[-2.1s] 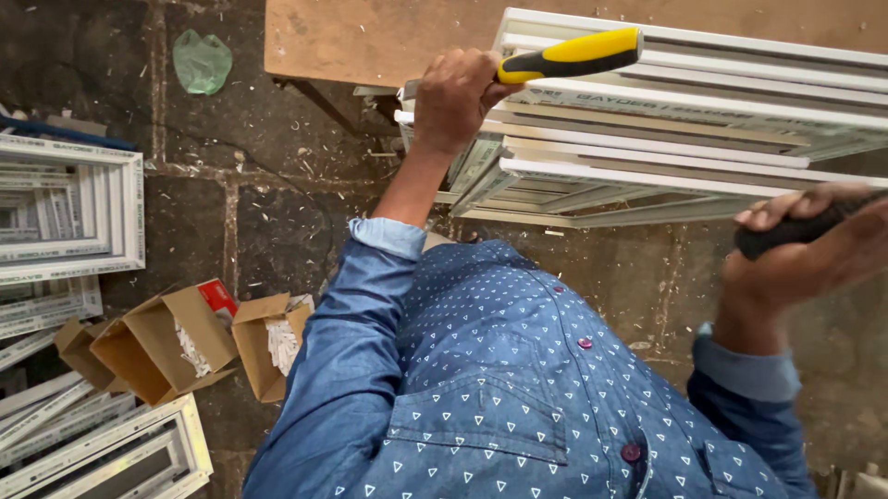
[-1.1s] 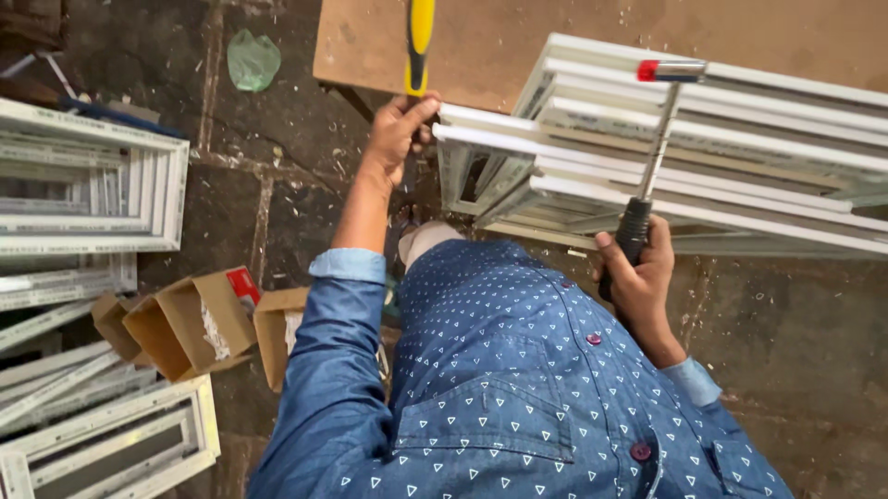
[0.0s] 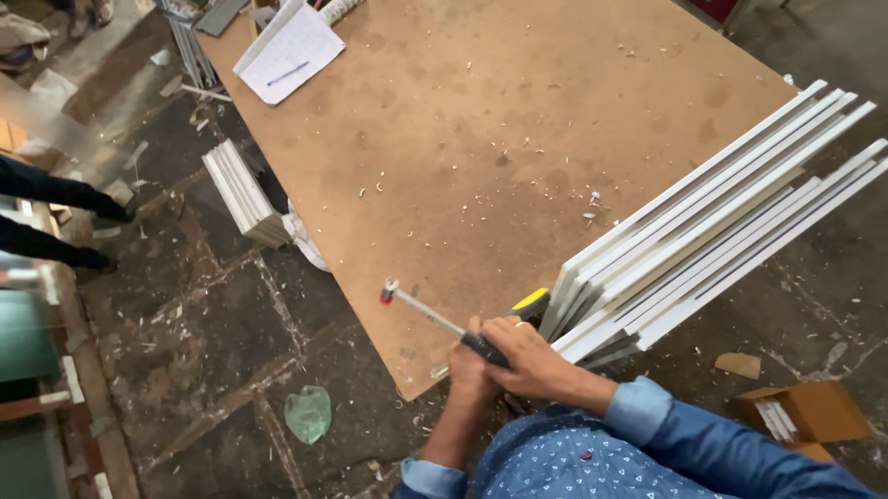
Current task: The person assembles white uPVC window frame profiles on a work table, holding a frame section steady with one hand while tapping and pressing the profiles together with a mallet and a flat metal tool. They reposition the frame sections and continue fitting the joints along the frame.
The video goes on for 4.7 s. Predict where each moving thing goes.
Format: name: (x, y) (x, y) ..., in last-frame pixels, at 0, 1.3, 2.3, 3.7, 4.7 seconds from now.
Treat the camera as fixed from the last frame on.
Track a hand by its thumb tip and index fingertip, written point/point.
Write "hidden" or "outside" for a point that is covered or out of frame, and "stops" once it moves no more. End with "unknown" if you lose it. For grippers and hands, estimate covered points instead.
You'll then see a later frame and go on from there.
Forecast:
yellow and grey handled chisel: (516, 313) (499, 329) (499, 329) (502, 330) (475, 333)
red-tipped mallet with black grip: (444, 323) (408, 365) (420, 345) (423, 364) (587, 259)
left hand: (486, 330)/(491, 328) (491, 345)/(486, 339) (493, 343)/(490, 341) (497, 346)/(489, 342) (510, 333)/(489, 335)
right hand: (486, 369)/(481, 337) (455, 410)/(449, 380) (461, 405)/(452, 370) (472, 417)/(472, 395) (629, 279)/(623, 258)

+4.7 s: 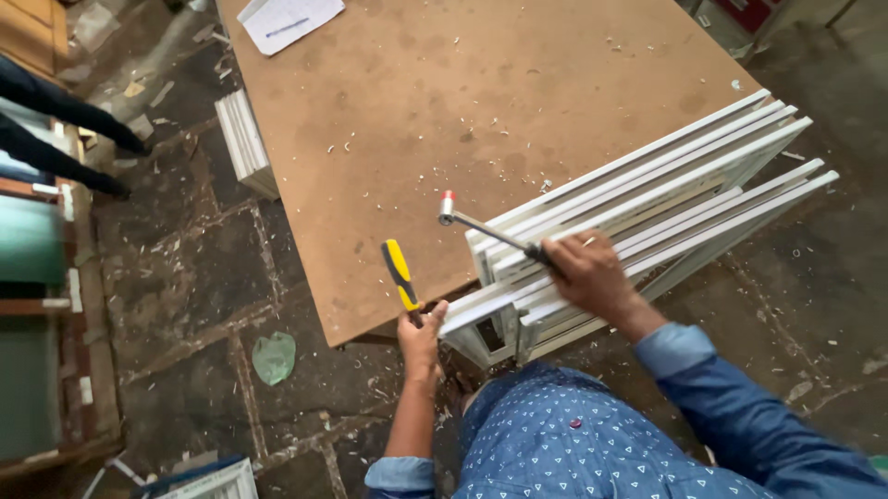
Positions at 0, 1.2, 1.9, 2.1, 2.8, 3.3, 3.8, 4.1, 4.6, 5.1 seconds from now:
yellow and grey handled chisel: (409, 299) (391, 310) stops
red-tipped mallet with black grip: (508, 240) (525, 232) stops
left hand: (441, 304)/(425, 304) (417, 306)/(407, 307) (416, 303)/(407, 305) (416, 304)/(404, 305) stops
right hand: (546, 266)/(541, 243) (565, 251)/(557, 226) stops

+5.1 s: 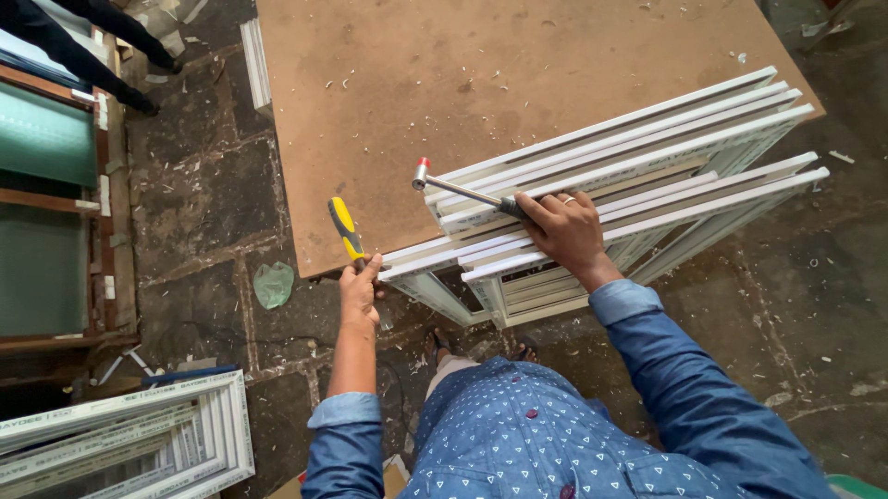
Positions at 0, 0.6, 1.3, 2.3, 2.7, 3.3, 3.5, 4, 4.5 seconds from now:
yellow and grey handled chisel: (355, 252) (356, 247) (358, 249) (368, 233) stops

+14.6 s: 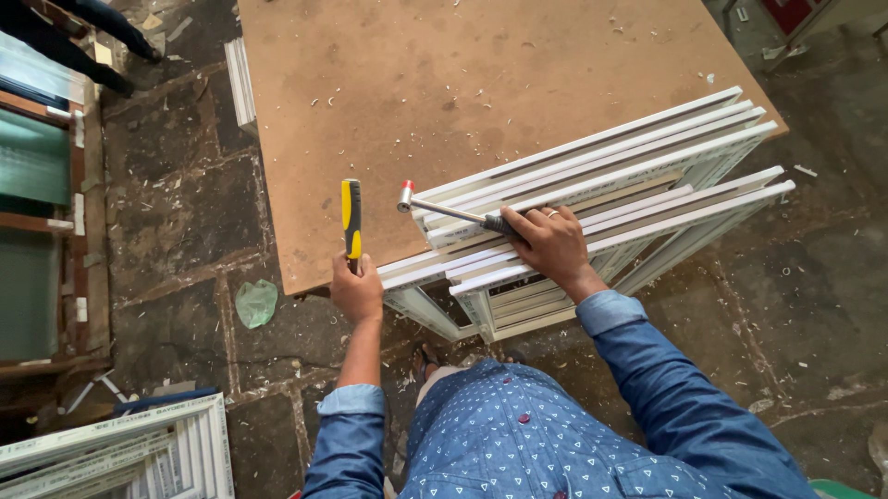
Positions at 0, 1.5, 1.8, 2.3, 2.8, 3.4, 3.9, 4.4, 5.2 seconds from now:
yellow and grey handled chisel: (354, 244) (324, 270) (272, 261) (289, 303) (291, 325) (307, 329) (312, 330) (318, 316) (329, 292)
red-tipped mallet with black grip: (466, 216) (501, 199) (538, 195) (583, 217) (582, 217) (583, 219) (577, 224) (570, 229) (394, 370)
left hand: (365, 256)/(352, 254) (333, 267)/(335, 273) (292, 273)/(292, 275) (313, 300)/(302, 279) (306, 342)/(309, 302) (331, 347)/(314, 304) (340, 347)/(318, 303) (344, 323)/(326, 288) (349, 303)/(339, 272)
right hand: (509, 235)/(503, 209) (532, 227)/(536, 202) (556, 223)/(563, 205) (575, 226)/(578, 200) stops

